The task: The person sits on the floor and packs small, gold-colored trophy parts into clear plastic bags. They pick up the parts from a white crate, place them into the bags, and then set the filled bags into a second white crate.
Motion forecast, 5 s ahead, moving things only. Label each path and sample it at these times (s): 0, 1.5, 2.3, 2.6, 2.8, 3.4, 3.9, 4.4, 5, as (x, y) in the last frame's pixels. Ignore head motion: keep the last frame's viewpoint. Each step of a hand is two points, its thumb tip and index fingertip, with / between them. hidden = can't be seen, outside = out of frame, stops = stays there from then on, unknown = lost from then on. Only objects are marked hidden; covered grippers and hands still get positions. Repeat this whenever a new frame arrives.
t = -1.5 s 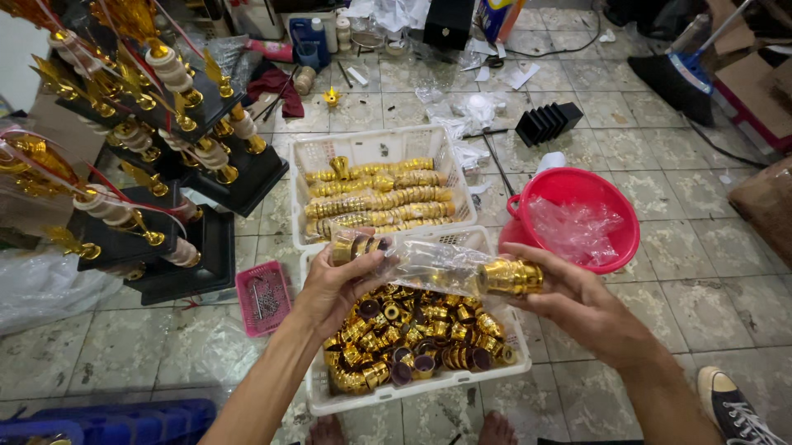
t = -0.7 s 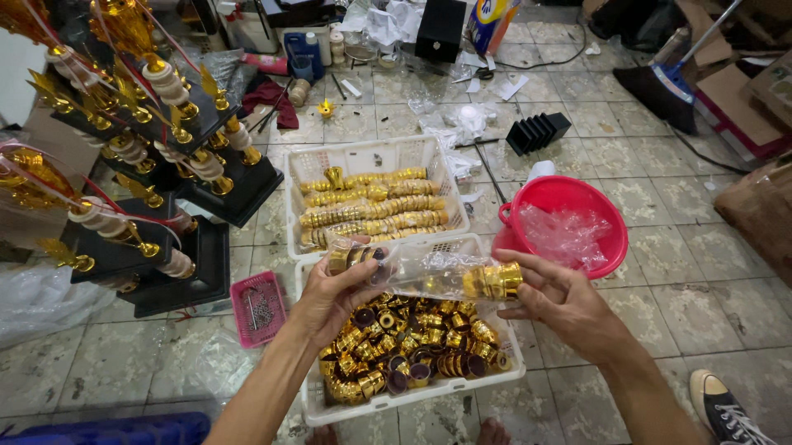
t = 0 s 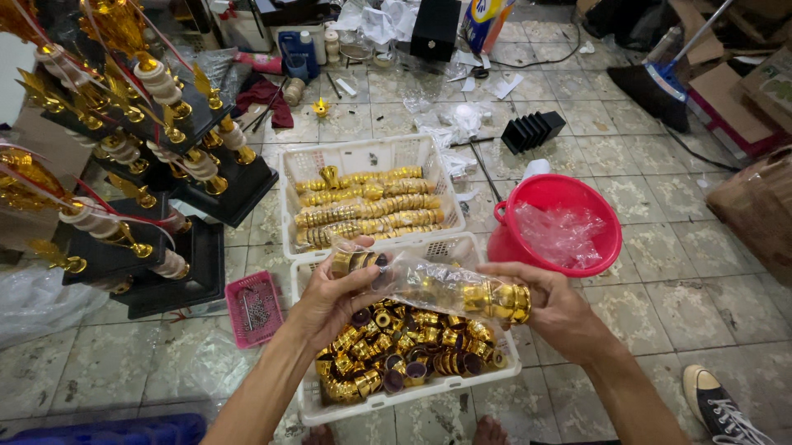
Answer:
clear plastic bag of gold parts: (418, 279) (431, 300) (454, 302) (456, 305) (453, 305) (444, 312) (440, 319) (440, 321) (433, 325)
stack of gold trophy parts: (497, 300) (458, 312) (469, 306) (465, 310) (460, 310) (448, 316) (440, 319) (431, 318) (432, 321)
left hand: (374, 275)/(369, 245) (385, 294)/(377, 247) (383, 303)/(383, 254) (397, 303)/(397, 300) (393, 295)/(411, 299) (393, 295)/(422, 281) (431, 333)/(437, 308) (435, 342)/(430, 314) (444, 347)/(441, 321)
right hand: (494, 300)/(475, 270) (479, 324)/(471, 311) (489, 311)/(489, 310) (483, 315)/(482, 306) (479, 320)/(480, 305) (464, 326)/(463, 315) (458, 329)/(460, 318) (457, 327)/(451, 310) (446, 339)/(455, 321)

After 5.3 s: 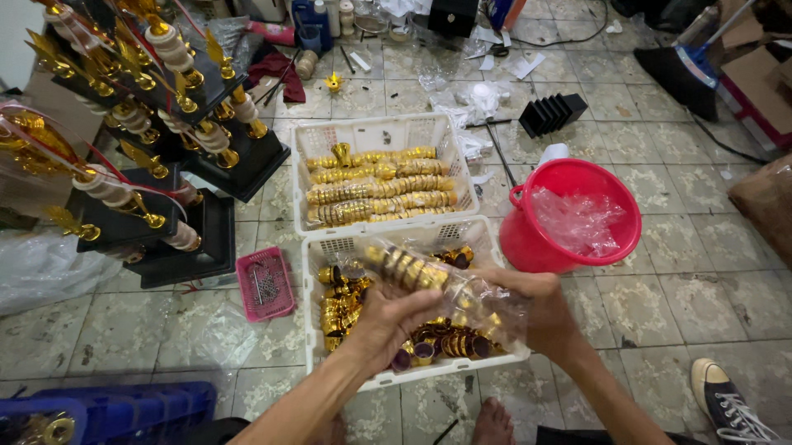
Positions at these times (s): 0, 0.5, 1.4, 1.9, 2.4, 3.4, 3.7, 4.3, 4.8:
clear plastic bag of gold parts: (441, 284) (430, 281) (403, 245) (398, 242) (415, 252) (421, 254) (423, 258) (424, 264) (431, 270)
gold trophy part: hidden hidden hidden (487, 264) (505, 271) (496, 277) (499, 284) (491, 292) (477, 287)
left hand: (436, 298)/(429, 278) (425, 293)/(416, 267) (407, 261)/(394, 241) (395, 262)/(382, 248) (407, 262)/(400, 256) (413, 267)/(399, 236) (415, 271)/(413, 260) (416, 276)/(412, 257) (423, 282)/(417, 268)
right hand: (471, 308)/(468, 276) (491, 294)/(485, 282) (439, 329)/(443, 324) (482, 258)/(475, 237) (518, 288)/(500, 255) (515, 287)/(502, 261) (501, 285)/(503, 272) (497, 292)/(500, 286) (488, 295)/(495, 284)

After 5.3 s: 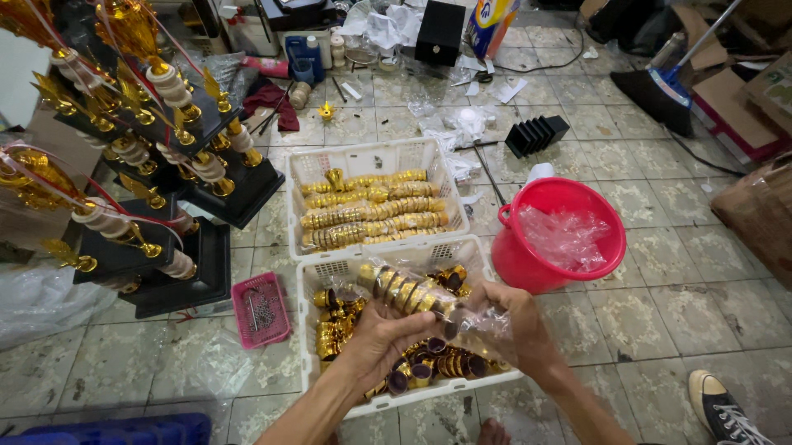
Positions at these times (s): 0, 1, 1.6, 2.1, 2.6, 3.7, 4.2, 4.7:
clear plastic bag of gold parts: (433, 303) (437, 316) (435, 317) (416, 298) (401, 278) (398, 271) (402, 275) (419, 295)
gold trophy part: hidden hidden hidden hidden hidden (483, 294) (467, 296) (468, 315)
left hand: (433, 321)/(428, 307) (440, 332)/(434, 301) (449, 342)/(431, 315) (416, 314)/(406, 294) (410, 285)/(388, 267) (398, 277)/(384, 263) (397, 285)/(387, 276) (417, 306)/(408, 289)
right hand: (455, 325)/(475, 321) (457, 328)/(458, 311) (453, 331)/(463, 331) (452, 314)/(451, 309) (470, 326)/(461, 321) (486, 317)/(481, 271) (485, 304)/(472, 276) (469, 313)/(476, 312)

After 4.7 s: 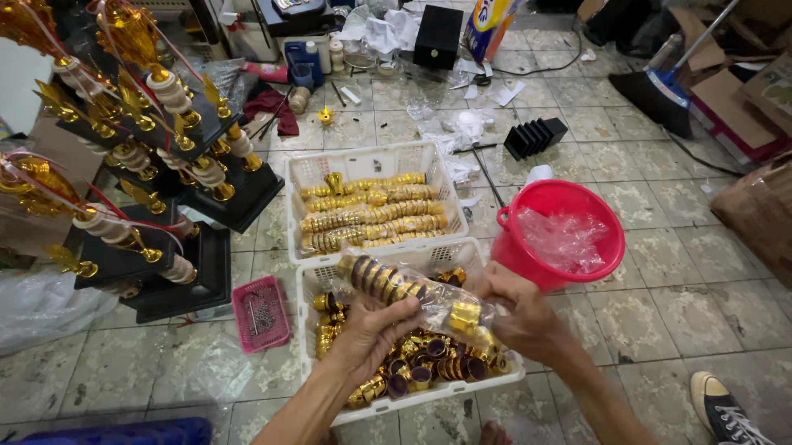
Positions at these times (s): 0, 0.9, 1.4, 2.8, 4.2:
clear plastic bag of gold parts: (416, 297) (425, 309) (395, 283) (380, 266) (401, 283)
gold trophy part: hidden hidden hidden (499, 267) (465, 298)
left hand: (414, 308)/(405, 291) (436, 328)/(415, 296) (407, 299)/(389, 271) (383, 282)/(367, 258) (407, 300)/(390, 280)
right hand: (465, 314)/(472, 314) (449, 311)/(467, 328) (469, 338)/(452, 285) (497, 269)/(481, 262) (470, 300)/(460, 284)

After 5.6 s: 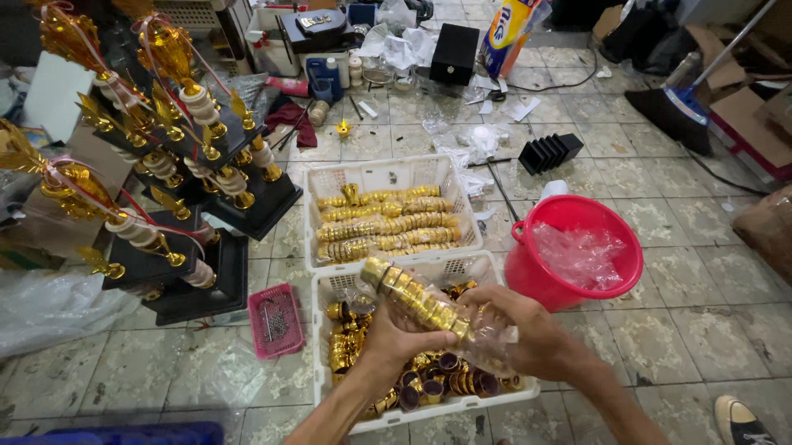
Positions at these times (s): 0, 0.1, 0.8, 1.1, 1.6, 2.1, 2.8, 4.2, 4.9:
clear plastic bag of gold parts: (436, 310) (435, 311) (440, 320) (439, 322) (444, 331) (444, 334) (434, 307) (397, 277) (413, 289)
gold trophy part: hidden hidden hidden hidden hidden hidden hidden (507, 274) (479, 307)
left hand: (454, 340)/(431, 293) (451, 336)/(424, 287) (461, 351)/(428, 301) (464, 354)/(432, 308) (469, 365)/(436, 313) (476, 378)/(440, 324) (451, 325)/(436, 290) (398, 295)/(381, 271) (425, 308)/(413, 293)
right hand: (467, 346)/(464, 311) (475, 347)/(462, 308) (502, 353)/(450, 324) (489, 349)/(445, 322) (472, 352)/(439, 310) (471, 359)/(438, 311) (495, 316)/(480, 251) (530, 268)/(519, 276) (494, 323)/(480, 272)

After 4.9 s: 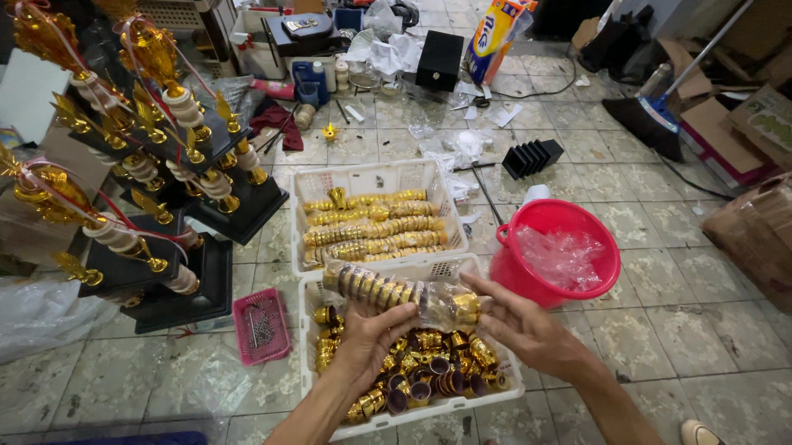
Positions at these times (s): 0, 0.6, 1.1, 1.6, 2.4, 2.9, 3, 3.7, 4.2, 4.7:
clear plastic bag of gold parts: (401, 292) (409, 304) (418, 310) (427, 316) (432, 313) (472, 340) (469, 356) (428, 376) (428, 356) (418, 380)
gold trophy part: (465, 308) (462, 322) (466, 330) (453, 325) hidden hidden hidden hidden hidden hidden
left hand: (413, 310)/(401, 295) (420, 320)/(411, 298) (423, 325)/(414, 307) (427, 332)/(413, 307) (423, 318)/(424, 289) (463, 362)/(418, 277) (486, 401)/(458, 287) (450, 336)/(459, 320) (445, 323)/(441, 310) (455, 347)/(455, 333)
right hand: (480, 323)/(465, 275) (478, 336)/(459, 297) (464, 337)/(454, 321) (454, 331)/(452, 316) (470, 324)/(462, 288) (492, 323)/(474, 311) (469, 332)/(462, 337) (488, 305)/(477, 273) (471, 298)/(461, 275) (463, 316)/(463, 284)

